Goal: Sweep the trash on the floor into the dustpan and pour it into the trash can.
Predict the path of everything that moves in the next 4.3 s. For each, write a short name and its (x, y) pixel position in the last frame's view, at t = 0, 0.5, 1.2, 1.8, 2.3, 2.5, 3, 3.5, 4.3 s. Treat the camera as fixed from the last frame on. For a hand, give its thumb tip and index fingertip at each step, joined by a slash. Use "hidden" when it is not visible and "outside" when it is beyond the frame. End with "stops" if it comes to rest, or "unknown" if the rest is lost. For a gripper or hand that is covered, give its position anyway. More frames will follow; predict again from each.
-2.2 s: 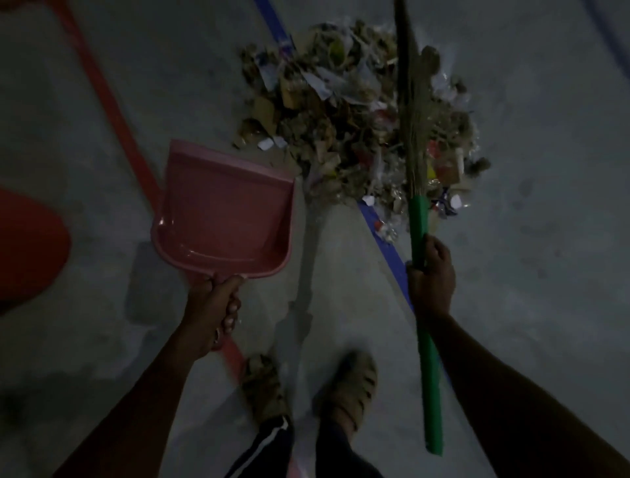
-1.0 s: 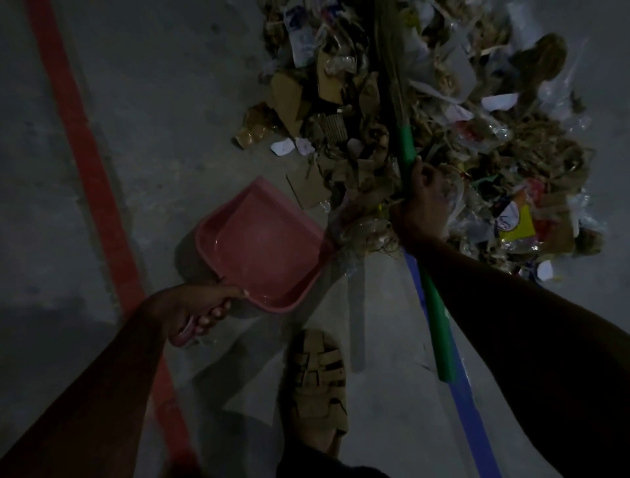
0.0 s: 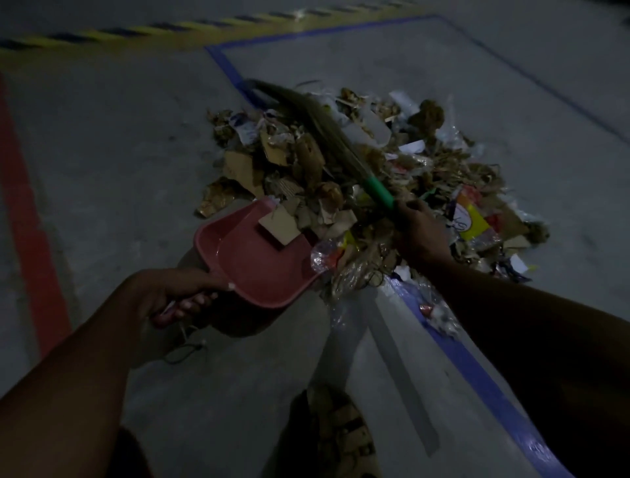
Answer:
pink plastic dustpan: (258, 256) (259, 256) (269, 251) (272, 247) (277, 242) (278, 240) (287, 235) (291, 234) (248, 79)
grass broom with green handle: (380, 193) (381, 227) (415, 244) (381, 240) (411, 238) (398, 244) (418, 232) (383, 249) (436, 111)
pile of cardboard, paper and plastic scraps: (374, 187) (372, 187) (369, 193) (363, 187) (364, 188) (359, 192) (359, 191) (367, 194) (382, 186)
clump of paper scraps with red wrapper: hidden hidden hidden hidden hidden hidden hidden (311, 212) (303, 20)
left hand: (234, 288)/(211, 293) (244, 286)/(220, 291) (258, 278)/(235, 283) (263, 273)/(241, 279) (272, 270)/(249, 275) (275, 266)/(251, 271) (284, 262)/(263, 269) (288, 257)/(270, 265) (279, 170)/(248, 196)
right hand: (394, 228)/(397, 207) (390, 268)/(396, 253) (423, 295)/(427, 265) (397, 284)/(398, 253) (421, 286)/(423, 281) (412, 298)/(411, 287) (427, 272)/(429, 273) (401, 296)/(398, 280) (521, 191)/(475, 148)

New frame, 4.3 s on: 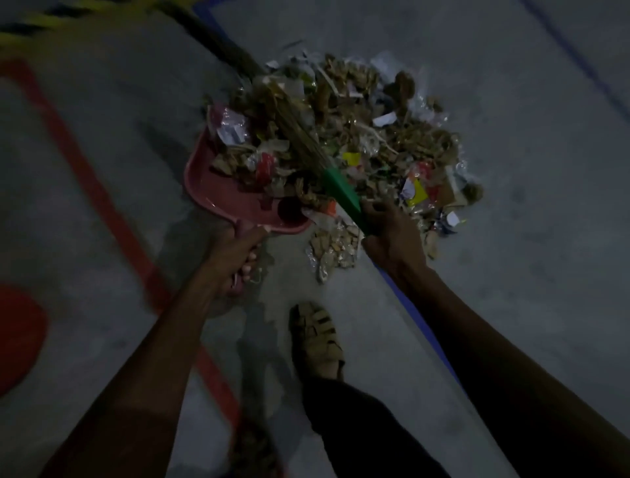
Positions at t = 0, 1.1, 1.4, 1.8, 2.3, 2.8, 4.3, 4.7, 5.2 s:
pink plastic dustpan: (248, 185) hidden hidden hidden hidden outside hidden outside outside
grass broom with green handle: (340, 189) hidden hidden hidden hidden hidden hidden outside outside

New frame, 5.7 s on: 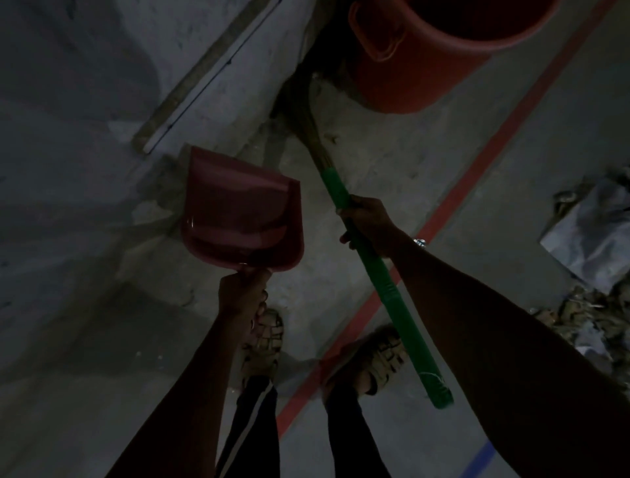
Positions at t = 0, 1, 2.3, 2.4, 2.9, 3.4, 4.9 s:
pink plastic dustpan: (243, 212) (247, 228) (260, 219) (260, 224) (275, 236) (279, 240) (354, 266)
grass broom with green handle: (337, 189) (323, 210) (362, 168) (363, 163) (425, 310) (359, 234) (431, 352)
left hand: (269, 271)/(262, 287) (268, 283)/(255, 302) (269, 281)/(254, 293) (269, 284)/(252, 298) (280, 298)/(270, 309) (286, 299)/(273, 316) (350, 318)/(333, 337)
right hand: (340, 214)/(342, 208) (329, 233)/(338, 211) (361, 183)/(367, 174) (359, 177)/(363, 176) (421, 354)/(436, 326) (359, 261)/(369, 235) (428, 387)/(441, 363)

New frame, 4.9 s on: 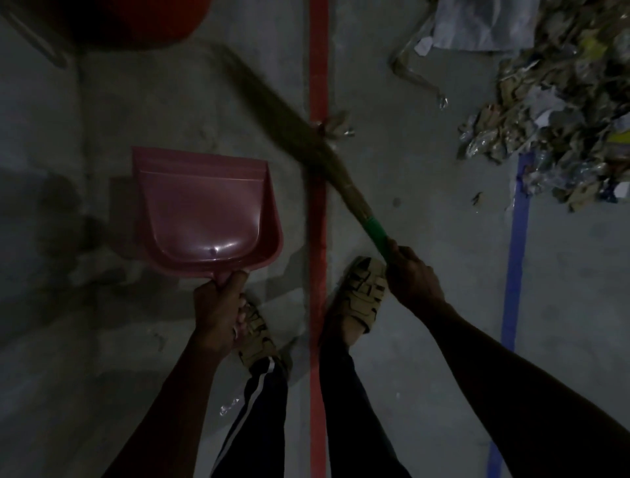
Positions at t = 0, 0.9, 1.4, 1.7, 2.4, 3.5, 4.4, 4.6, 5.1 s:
pink plastic dustpan: (206, 214) (322, 145) (453, 37) outside outside outside outside outside (464, 39)
grass broom with green handle: (375, 233) (431, 203) (515, 143) (460, 133) (492, 28) (628, 80) (581, 162) (557, 168) (539, 198)
pile of cardboard, paper and plastic scraps: (556, 99) (556, 99) (556, 99) (556, 99) (556, 99) (618, 43) (611, 56) (610, 62) (590, 82)
left hand: (247, 264)/(237, 294) (351, 214)/(342, 237) (461, 137)/(446, 159) (469, 83)/(454, 107) outside outside/(565, 30) (532, 66)/(520, 87) (509, 69)/(484, 99) (459, 114)/(448, 143)
right hand: (391, 266)/(391, 236) (436, 241)/(442, 212) (511, 192)/(525, 161) (468, 176)/(472, 145) (495, 73)/(503, 39) (614, 108)/(616, 97) (559, 201)/(576, 180) (537, 216)/(558, 188) (536, 238)/(547, 210)

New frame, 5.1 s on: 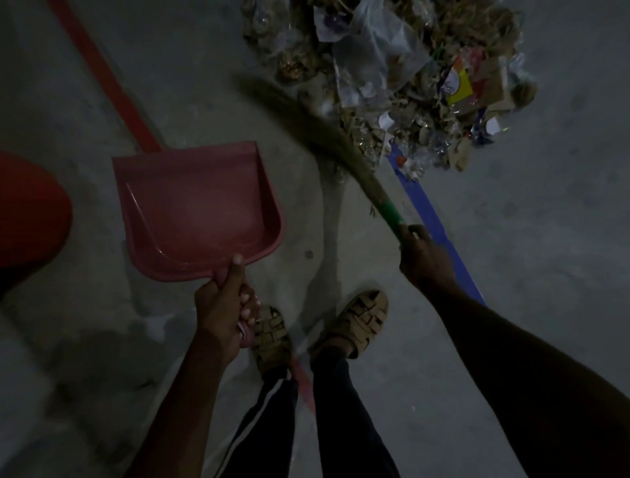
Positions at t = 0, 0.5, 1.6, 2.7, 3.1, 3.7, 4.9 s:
pink plastic dustpan: (199, 212) (272, 186) (342, 183) (215, 46) (242, 34) (249, 63) (281, 41)
grass broom with green handle: (391, 216) (411, 247) (471, 248) (354, 8) outside outside (389, 34)
pile of cardboard, paper and plastic scraps: (399, 69) (399, 58) (392, 57) (392, 7) (392, 7) (392, 7) (393, 39)
left hand: (239, 253)/(238, 285) (305, 236)/(303, 265) (355, 233)/(352, 262) (237, 96)/(226, 119) (243, 67)/(231, 84) (235, 90)/(229, 99) (269, 52)/(257, 66)
right hand: (407, 251)/(403, 222) (431, 288)/(423, 257) (475, 301)/(476, 264) (364, 68)/(368, 22) (362, 41)/outside (360, 48)/(367, 17) (382, 66)/(391, 60)

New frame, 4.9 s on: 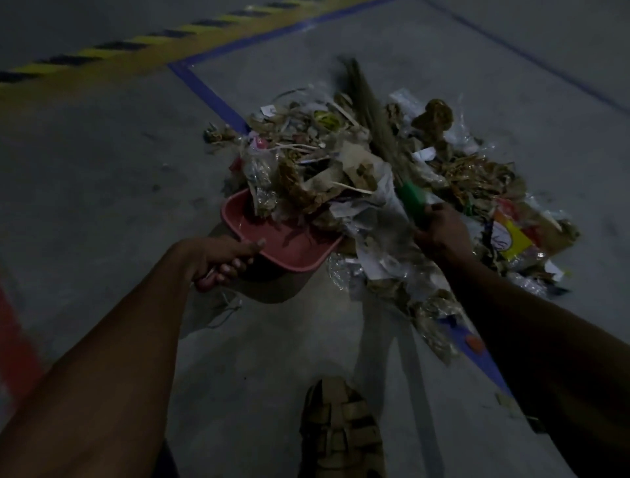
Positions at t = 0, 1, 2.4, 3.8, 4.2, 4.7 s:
grass broom with green handle: (412, 199) (378, 211) hidden hidden hidden hidden
pile of cardboard, paper and plastic scraps: (408, 202) (420, 200) (385, 188) stops
clump of cardboard scraps with white strips: (305, 182) (296, 193) hidden hidden hidden hidden
left hand: (265, 242)/(249, 261) (279, 239)/(263, 258) unknown
right hand: (415, 233)/(422, 224) (392, 252)/(396, 221) unknown

